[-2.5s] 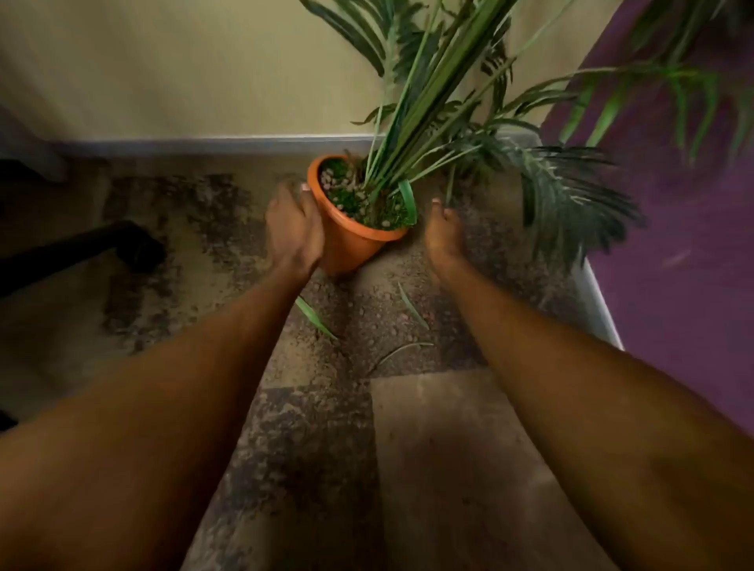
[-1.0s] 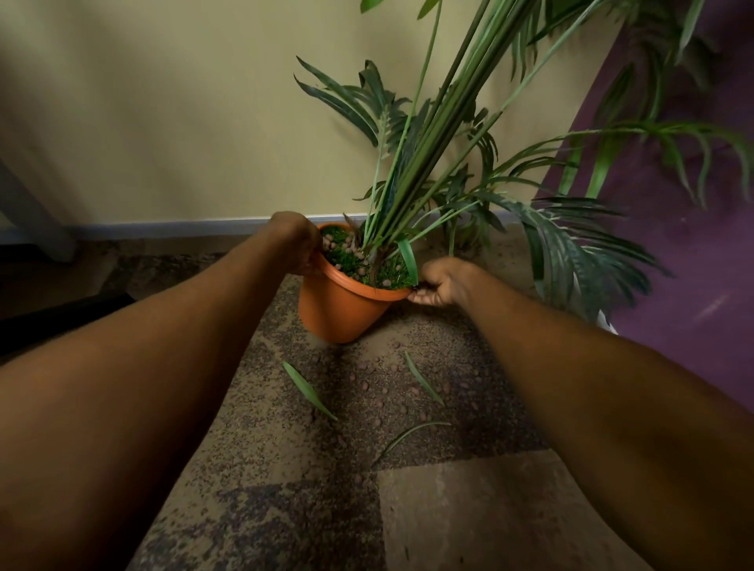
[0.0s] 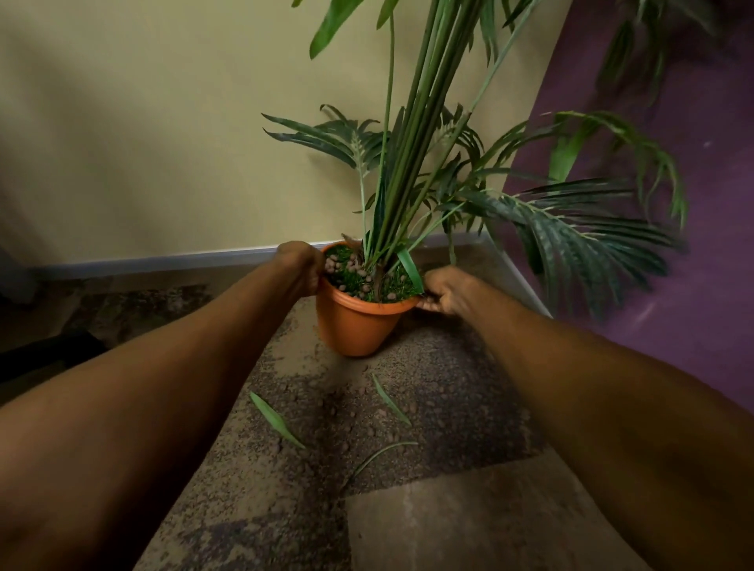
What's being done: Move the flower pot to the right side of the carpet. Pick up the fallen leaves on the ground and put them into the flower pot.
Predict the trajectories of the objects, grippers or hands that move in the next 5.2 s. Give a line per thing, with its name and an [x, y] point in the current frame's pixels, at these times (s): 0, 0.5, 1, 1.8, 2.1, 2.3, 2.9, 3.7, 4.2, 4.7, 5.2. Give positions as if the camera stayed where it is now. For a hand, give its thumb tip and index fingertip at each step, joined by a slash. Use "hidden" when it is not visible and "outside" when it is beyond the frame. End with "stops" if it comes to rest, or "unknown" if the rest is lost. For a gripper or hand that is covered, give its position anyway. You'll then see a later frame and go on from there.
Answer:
orange flower pot with palm plant: [365, 301] [429, 287] [445, 285] stops
broad light green leaf: [275, 419] [275, 419] [275, 419] [275, 419] [275, 419] [275, 419] [275, 419] [275, 419] [289, 437] [306, 386] [338, 364]
narrow green leaf: [391, 400] [391, 400] [391, 400] [391, 400] [391, 400] [391, 400] [391, 400] [391, 400] [383, 392] [372, 373] [347, 355]
left hand: [315, 275]/[337, 266] [379, 278]/[395, 268] [411, 271]/[419, 271] [408, 276]/[424, 278] [411, 273]/[424, 274] [414, 276]/[422, 275] [387, 329]/[386, 309] [279, 402]/[284, 391] [278, 423]/[277, 424] [301, 389]/[304, 391] [342, 353]/[347, 351]
right hand: [417, 279]/[411, 283] [475, 271]/[473, 269] [499, 267]/[498, 266] [500, 272]/[490, 270] [497, 271]/[486, 273] [500, 270]/[487, 270] [450, 333]/[447, 319] [382, 401]/[387, 387] [383, 405]/[388, 389] [376, 382]/[374, 376] [354, 352]/[356, 344]

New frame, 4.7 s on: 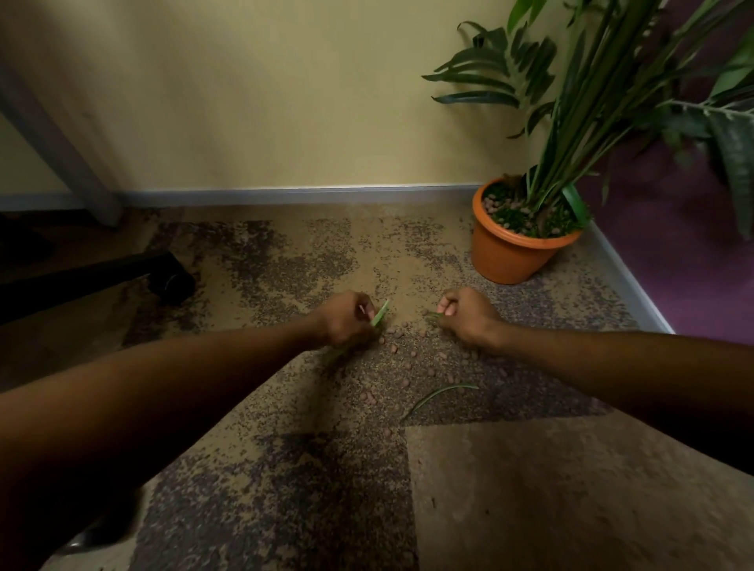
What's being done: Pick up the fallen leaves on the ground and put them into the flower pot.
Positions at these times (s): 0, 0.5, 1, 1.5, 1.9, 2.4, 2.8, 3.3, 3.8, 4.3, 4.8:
broad light green leaf: [376, 318] [413, 298] [418, 306] [397, 328] [395, 335] [429, 324] [448, 306] [469, 286] hidden hidden hidden
narrow green leaf: [437, 316] [420, 291] [426, 287] [407, 297] [405, 297] [433, 288] [446, 278] [458, 262] hidden hidden hidden
thin curved green leaf: [436, 393] [436, 393] [436, 393] [424, 398] [416, 388] [442, 292] [448, 285] [458, 269] [493, 193] hidden hidden
left hand: [367, 323]/[369, 325] [412, 290]/[419, 288] [430, 277]/[426, 283] [401, 306]/[403, 305] [397, 306]/[400, 305] [426, 306]/[426, 304] [441, 288]/[441, 284] [452, 260]/[451, 262] [449, 255]/[460, 258] [418, 274]/[427, 276] [408, 266]/[402, 250]
right hand: [441, 324]/[440, 318] [427, 289]/[429, 282] [435, 285]/[445, 262] [445, 394]/[440, 384] [436, 374]/[432, 376] [444, 293]/[454, 277] [449, 283]/[459, 277] [465, 269]/[466, 259] [513, 200]/[508, 200] [505, 197]/[504, 193] [499, 200]/[499, 189]

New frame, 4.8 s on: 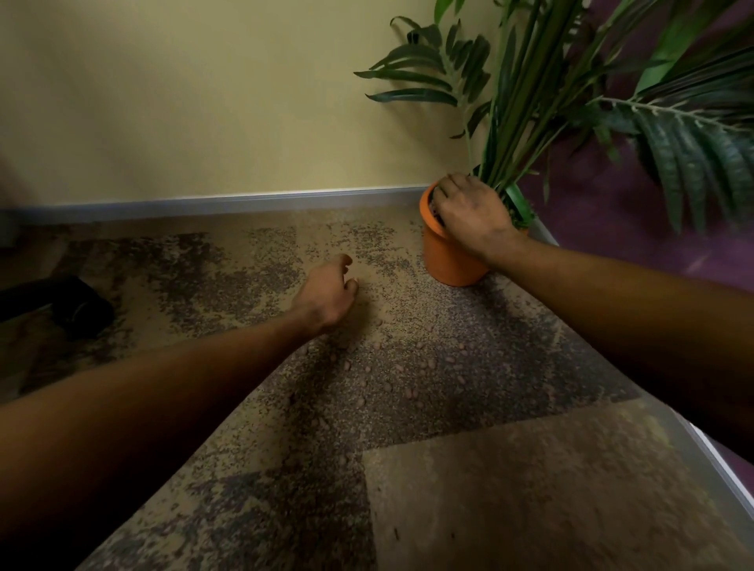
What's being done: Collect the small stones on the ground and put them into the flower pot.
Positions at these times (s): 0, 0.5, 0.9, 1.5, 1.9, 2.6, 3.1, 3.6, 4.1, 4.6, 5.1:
small brown stone: hidden hidden hidden hidden [313, 339] [370, 239] [440, 207] hidden hidden hidden hidden
left hand: [355, 276]/[349, 259] [297, 328]/[294, 303] [291, 352]/[290, 327] [306, 344]/[314, 347] [302, 347]/[307, 351] [368, 249]/[375, 249] [438, 208]/[439, 204] [437, 205]/[442, 197] [316, 308]/[318, 273] [280, 342]/[279, 311] [320, 351]/[336, 321]
right hand: [444, 203]/[444, 191] [389, 299]/[379, 297] [379, 318]/[366, 318] [365, 337]/[357, 340] [423, 221]/[417, 221] [457, 229]/[446, 216] [454, 314]/[439, 290] [445, 323]/[434, 297] [375, 371]/[359, 341] [309, 404]/[271, 400] [331, 403]/[320, 404]

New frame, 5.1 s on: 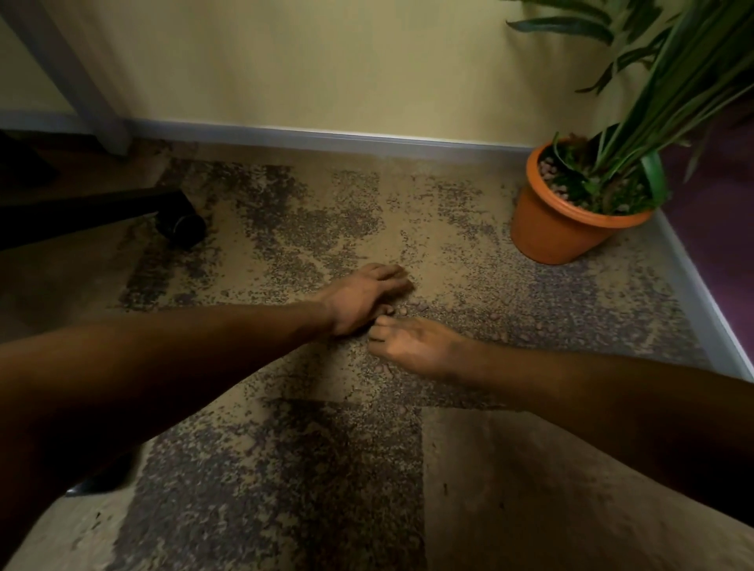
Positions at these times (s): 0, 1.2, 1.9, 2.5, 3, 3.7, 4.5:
small brown stone: hidden [419, 302] [548, 162] hidden hidden hidden hidden
left hand: [394, 302]/[413, 276] [421, 302]/[429, 302] [544, 166]/[547, 160] [532, 163]/[538, 149] [440, 257]/[442, 232] [397, 291]/[397, 263] [392, 293]/[391, 263]
right hand: [397, 355]/[386, 353] [562, 177]/[556, 170] [546, 274]/[540, 238] [542, 277]/[538, 242] [473, 306]/[463, 282] [438, 319]/[418, 308] [508, 205]/[494, 191]

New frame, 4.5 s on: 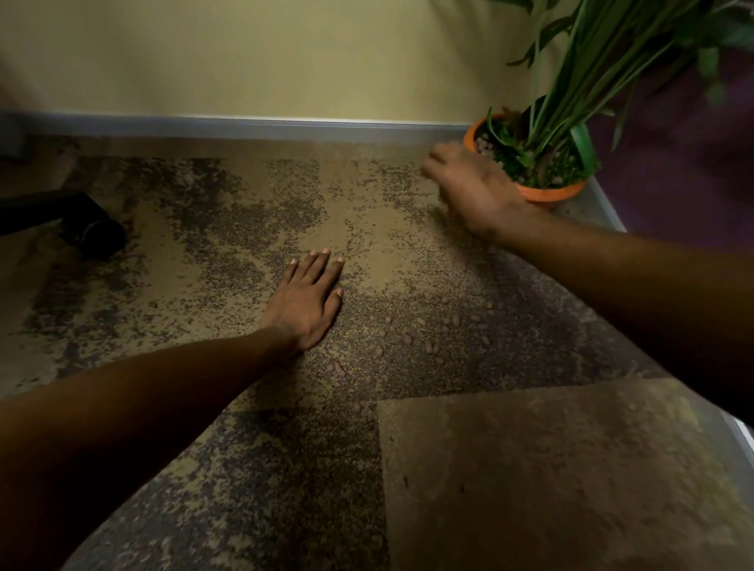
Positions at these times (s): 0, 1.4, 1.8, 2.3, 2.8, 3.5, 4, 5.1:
small brown stone: hidden hidden hidden hidden hidden [387, 320] [387, 320] [373, 328]
right hand: [446, 186]/[430, 172] [346, 367]/[323, 368] [351, 377]/[333, 380] [364, 404]/[351, 409] [370, 303]/[353, 302] [506, 133]/[502, 132] [508, 126]/[507, 128] [391, 335]/[370, 336]

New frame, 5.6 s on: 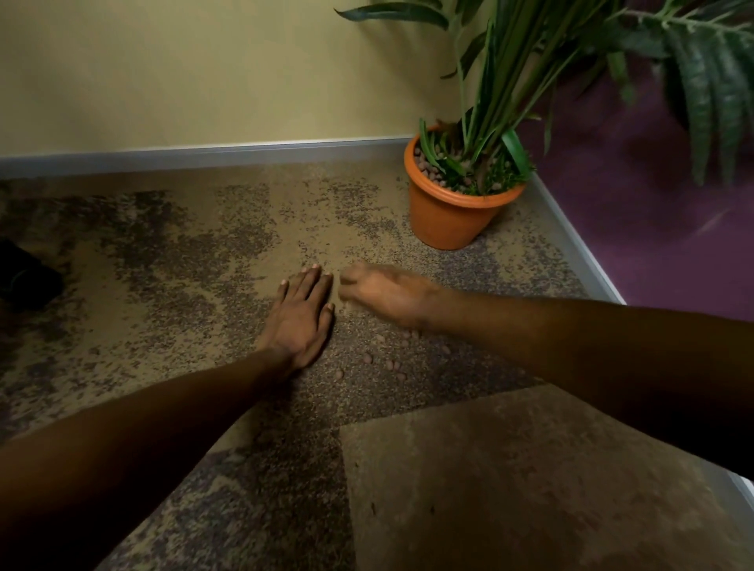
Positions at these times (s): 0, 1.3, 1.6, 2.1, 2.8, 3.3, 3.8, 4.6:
small brown stone: hidden hidden [436, 329] [446, 322] [490, 205] [490, 162] hidden hidden
right hand: [349, 304]/[342, 301] [426, 205]/[415, 198] [452, 306]/[443, 305] [467, 322]/[442, 312] [498, 208]/[489, 203] [506, 169]/[488, 165] [514, 171]/[493, 164] [412, 316]/[393, 298]

